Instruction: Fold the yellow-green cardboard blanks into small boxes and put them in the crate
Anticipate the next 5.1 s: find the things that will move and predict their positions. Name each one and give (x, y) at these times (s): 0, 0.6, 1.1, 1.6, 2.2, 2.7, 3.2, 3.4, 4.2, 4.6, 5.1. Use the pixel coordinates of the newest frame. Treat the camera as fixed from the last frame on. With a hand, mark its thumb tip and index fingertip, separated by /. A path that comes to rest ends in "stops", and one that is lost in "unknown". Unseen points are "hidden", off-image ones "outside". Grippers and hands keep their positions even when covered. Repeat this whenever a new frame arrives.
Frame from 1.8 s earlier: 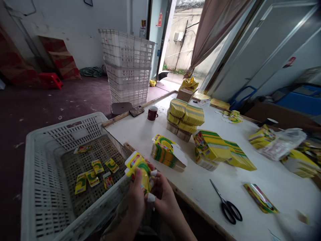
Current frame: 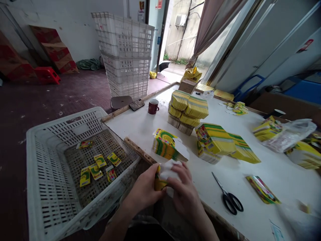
yellow-green cardboard box: (164, 175) (166, 178) (160, 175) (154, 162) (104, 159) stops
yellow-green cardboard box: hidden hidden hidden (167, 137) (168, 135) (147, 169) (144, 170) (156, 169) (170, 175) (165, 174) (163, 174)
left hand: (167, 193)/(163, 167) (167, 189)/(166, 171) (161, 184)/(160, 168) (156, 172)/(150, 157) (150, 161)/(152, 157) (148, 169)/(154, 164) (135, 165)/(149, 162) (149, 164)/(151, 161) (170, 189)/(164, 163) (166, 189)/(166, 167) (163, 183)/(161, 165)
right hand: (169, 183)/(166, 173) (164, 181)/(162, 166) (164, 184)/(161, 168) (165, 175)/(172, 154) (174, 152)/(177, 141) (155, 186)/(159, 163) (146, 192)/(152, 166) (157, 178)/(156, 169) (178, 173)/(175, 158) (162, 182)/(160, 162) (167, 182)/(161, 171)

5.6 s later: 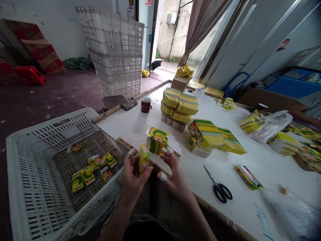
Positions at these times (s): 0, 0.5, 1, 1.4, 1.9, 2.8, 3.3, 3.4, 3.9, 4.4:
yellow-green cardboard box: (144, 159) (94, 185) stops
yellow-green cardboard box: (158, 135) (158, 134) (137, 171) (139, 167) (141, 169) (161, 169) (161, 175) (160, 177) (160, 174) (100, 159)
left hand: (145, 166)/(136, 150) (132, 157)/(141, 154) (141, 166)/(145, 159) (135, 164)/(143, 157) unknown
right hand: (159, 169)/(166, 149) (169, 148)/(168, 136) (148, 182)/(151, 169) (147, 182)/(150, 164) (143, 186)/(149, 166) (168, 173)/(178, 152) (158, 183)/(156, 162) (164, 176)/(158, 161) (165, 182)/(161, 173) (168, 145)/(170, 136)

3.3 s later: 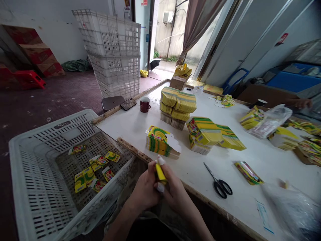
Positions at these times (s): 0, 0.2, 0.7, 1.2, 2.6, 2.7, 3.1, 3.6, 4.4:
yellow-green cardboard box: (160, 173) (159, 174) (160, 172) (100, 159) (94, 176) stops
yellow-green cardboard box: hidden hidden (159, 133) (159, 134) (140, 167) (149, 166) (156, 171) (166, 175) (157, 172)
left hand: (163, 184)/(162, 164) (159, 178)/(156, 160) (160, 181)/(155, 161) (107, 156)/(122, 150) (129, 162)/(141, 163) unknown
right hand: (158, 180)/(156, 160) (164, 174)/(157, 159) (165, 179)/(161, 171) (167, 143)/(169, 135) (141, 190)/(145, 165) (148, 178)/(149, 163) (172, 172)/(159, 168) (168, 168)/(160, 157) (161, 181)/(154, 163)

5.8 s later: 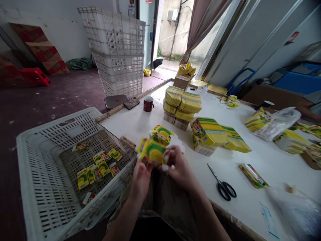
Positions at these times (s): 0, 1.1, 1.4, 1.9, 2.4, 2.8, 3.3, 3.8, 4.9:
yellow-green cardboard box: (153, 152) (150, 165) (159, 162) (165, 170) (165, 175) (166, 174) (165, 173) (112, 157) (100, 142)
left hand: (141, 160)/(147, 152) (145, 164)/(148, 158) (156, 165)/(153, 157) (167, 183)/(161, 159) (166, 186)/(166, 164) (166, 180)/(161, 161) (162, 183)/(161, 164) (126, 156)/(136, 151) (147, 160)/(151, 155)
right hand: (160, 164)/(165, 150) (152, 178)/(154, 164) (171, 169)/(164, 164) (172, 171)/(177, 152) (166, 175)/(162, 160) (166, 175)/(163, 158) (170, 182)/(166, 174) (171, 143)/(171, 134) (170, 151)/(168, 137)

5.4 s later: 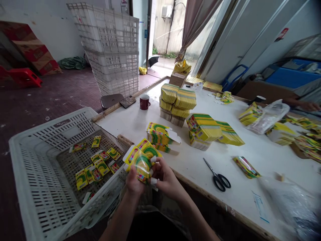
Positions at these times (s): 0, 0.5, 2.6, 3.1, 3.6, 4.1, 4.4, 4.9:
yellow-green cardboard box: (142, 163) (148, 159) (150, 158) (154, 162) (157, 165) (166, 169) (166, 170) (162, 167)
yellow-green cardboard box: (150, 150) hidden hidden hidden (156, 152) stops
left hand: (133, 164)/(144, 152) (141, 154)/(144, 154) (148, 160)/(150, 156) (150, 159)/(154, 157) (161, 184)/(150, 148) (171, 184)/(164, 159) (168, 179)/(166, 161) (161, 175)/(159, 160)
right hand: (147, 183)/(151, 164) (159, 174)/(158, 158) (154, 172)/(156, 160) (159, 171)/(155, 162) (167, 170)/(157, 172) (165, 163)/(161, 155) (168, 165)/(162, 154) (166, 167)/(162, 153)

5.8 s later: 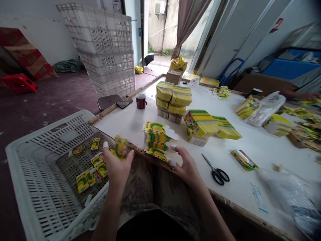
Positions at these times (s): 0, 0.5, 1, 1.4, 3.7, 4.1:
yellow-green cardboard box: (120, 148) (97, 174) stops
yellow-green cardboard box: (159, 155) (145, 159) (132, 164) (141, 162) (162, 164) (160, 167)
left hand: (134, 149)/(111, 140) (146, 158)/(147, 150) (128, 162)/(134, 149) (137, 160)/(148, 155) (169, 177)/(157, 153) (159, 178)/(159, 158)
right hand: (168, 160)/(169, 147) (166, 165)/(158, 161) (147, 191)/(141, 173) (148, 182)/(152, 173) (158, 159)/(157, 153) (157, 171)/(154, 154)

